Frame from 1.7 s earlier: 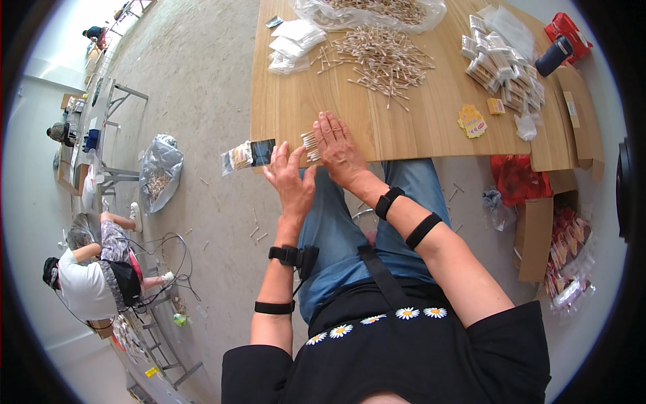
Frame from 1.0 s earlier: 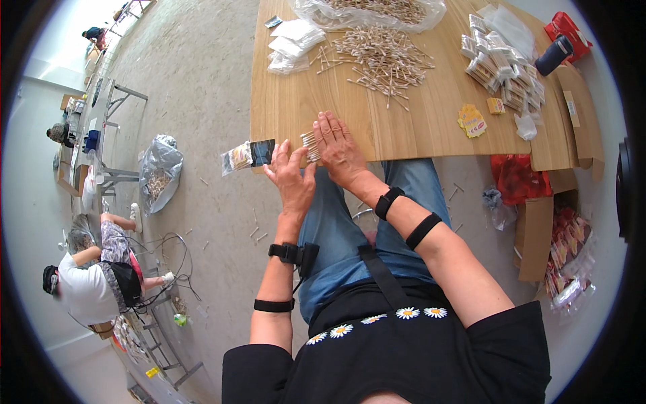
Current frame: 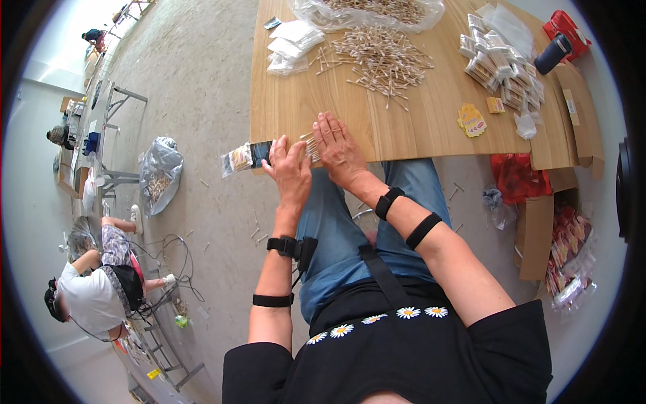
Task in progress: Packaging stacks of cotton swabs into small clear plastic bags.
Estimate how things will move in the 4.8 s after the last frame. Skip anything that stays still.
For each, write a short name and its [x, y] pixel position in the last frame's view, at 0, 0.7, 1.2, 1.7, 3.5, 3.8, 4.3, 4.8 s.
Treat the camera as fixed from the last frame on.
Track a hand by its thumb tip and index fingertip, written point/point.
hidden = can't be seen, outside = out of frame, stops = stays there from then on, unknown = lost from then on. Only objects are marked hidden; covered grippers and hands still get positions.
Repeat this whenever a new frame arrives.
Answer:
left hand: [309, 158]/[303, 144] [328, 179]/[300, 137] [323, 176]/[302, 136] [318, 180]/[292, 139] [319, 177]/[291, 140] [317, 177]/[291, 139] [289, 178]/[267, 172] [246, 169]/[258, 175]

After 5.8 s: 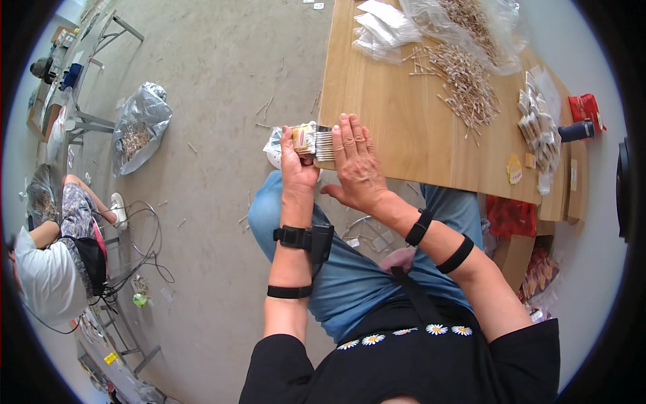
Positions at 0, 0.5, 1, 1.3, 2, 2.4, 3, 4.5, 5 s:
left hand: [284, 127]/[300, 127] [282, 127]/[291, 128] [283, 128]/[289, 128] [282, 128]/[289, 128] [282, 127]/[292, 129] [283, 127]/[294, 130] [283, 127]/[291, 130] [282, 128]/[291, 130] [269, 127]/[278, 131]
right hand: [328, 189]/[340, 127] [319, 165]/[333, 123] [318, 163]/[332, 121] [323, 170]/[330, 122] [318, 155]/[332, 120] [313, 154]/[331, 121] [320, 171]/[349, 118] [315, 176]/[332, 118] [317, 176]/[331, 118]

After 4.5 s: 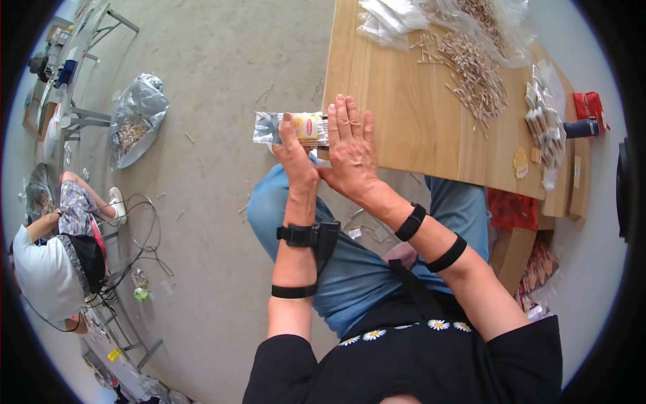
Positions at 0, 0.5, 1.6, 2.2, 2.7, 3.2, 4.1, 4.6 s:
small clear swab bag with yellow label: [303, 128] [298, 130] [295, 130] [281, 133] [225, 160] [277, 200] [430, 223] [438, 221]
left hand: [282, 117]/[291, 119] [268, 116]/[277, 120] [292, 113]/[294, 118] [292, 114]/[298, 114] [221, 140]/[231, 138] [270, 182]/[291, 171] [451, 206]/[446, 184] [463, 202]/[452, 185]
right hand: [317, 167]/[335, 107] [318, 167]/[333, 107] [326, 145]/[327, 105] [311, 139]/[306, 109] [264, 154]/[244, 130] [311, 181]/[319, 181] [452, 225]/[445, 228] [472, 205]/[464, 210]

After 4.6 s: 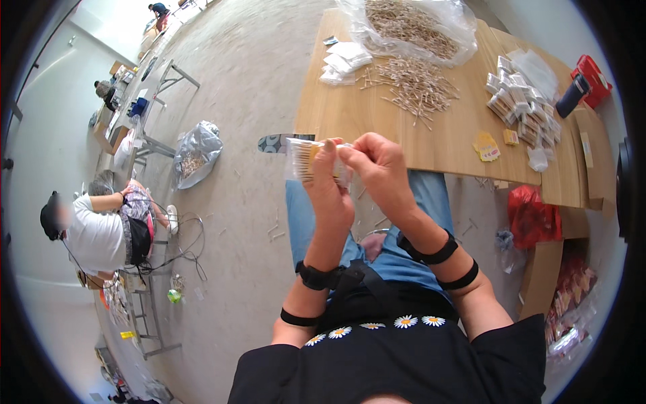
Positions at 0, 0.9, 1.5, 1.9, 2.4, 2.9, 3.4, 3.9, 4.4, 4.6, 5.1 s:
small clear swab bag with yellow label: [315, 162] [337, 165] [334, 160] [340, 159] [355, 163] [355, 163] [357, 164] [364, 168] [367, 178] [369, 175] [368, 162]
left hand: [322, 143]/[329, 142] [334, 148]/[348, 149] [333, 145]/[347, 145] [339, 146]/[350, 146] [363, 166]/[359, 147] [361, 172]/[353, 164] [363, 174]/[355, 167] [366, 165]/[364, 149] [363, 164]/[361, 154] [362, 162]/[359, 152] [345, 152]/[336, 146]
right hand: [344, 151]/[350, 160] [364, 164]/[364, 170] [356, 161]/[361, 161] [362, 156]/[365, 162] [378, 158]/[382, 157] [376, 156]/[381, 152] [374, 157]/[380, 155] [372, 167]/[375, 164] [372, 166]/[375, 157] [375, 165]/[379, 155] [365, 180]/[371, 158]

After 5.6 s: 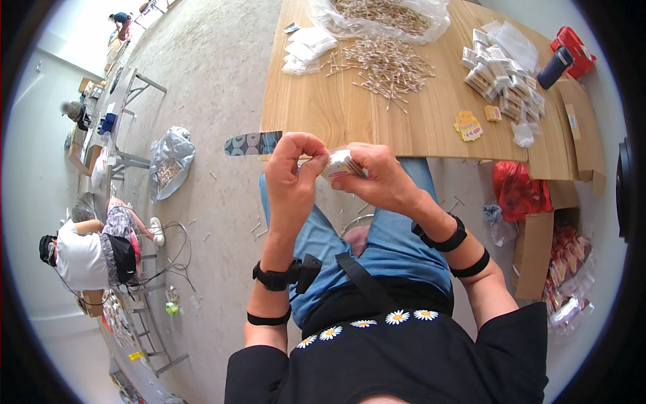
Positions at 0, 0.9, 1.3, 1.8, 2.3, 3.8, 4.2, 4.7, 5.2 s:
small clear swab bag with yellow label: [344, 164] [345, 175] [347, 171] [344, 167] [336, 149] [361, 193] [368, 187] [389, 178] [438, 104]
left hand: [325, 159]/[321, 145] [335, 163]/[333, 143] [327, 162]/[324, 147] [320, 168]/[313, 146] [318, 159]/[307, 135] [364, 202]/[368, 188] [369, 197]/[373, 185] [392, 187]/[396, 176] [394, 185]/[386, 185]
right hand: [337, 184]/[345, 172] [340, 190]/[346, 177] [341, 189]/[347, 177] [340, 187]/[342, 174] [336, 167]/[335, 153] [356, 180]/[377, 189] [363, 174]/[382, 185] [390, 162]/[399, 172] [440, 93]/[449, 107]

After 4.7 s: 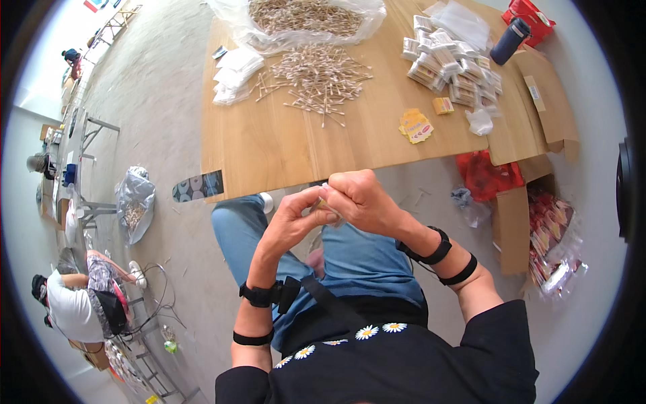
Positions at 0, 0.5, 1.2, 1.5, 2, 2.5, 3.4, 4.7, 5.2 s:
small clear swab bag with yellow label: [329, 207] [374, 113] [370, 129] [366, 141] [337, 169] [351, 181] [375, 138] [338, 200] [331, 206]
left hand: [335, 215]/[338, 200] [343, 202]/[336, 204] [345, 205]/[336, 205] [352, 187]/[338, 175] [350, 188]/[357, 183] [359, 199]/[365, 193] [348, 195]/[347, 187] [310, 162]/[323, 176] [299, 167]/[320, 177]
right hand: [325, 193]/[339, 199] [375, 100]/[387, 114] [365, 108]/[374, 120] [371, 116]/[378, 136] [358, 146]/[349, 138] [350, 155]/[334, 160] [372, 127]/[367, 120] [335, 176]/[332, 181] [331, 173]/[330, 184]

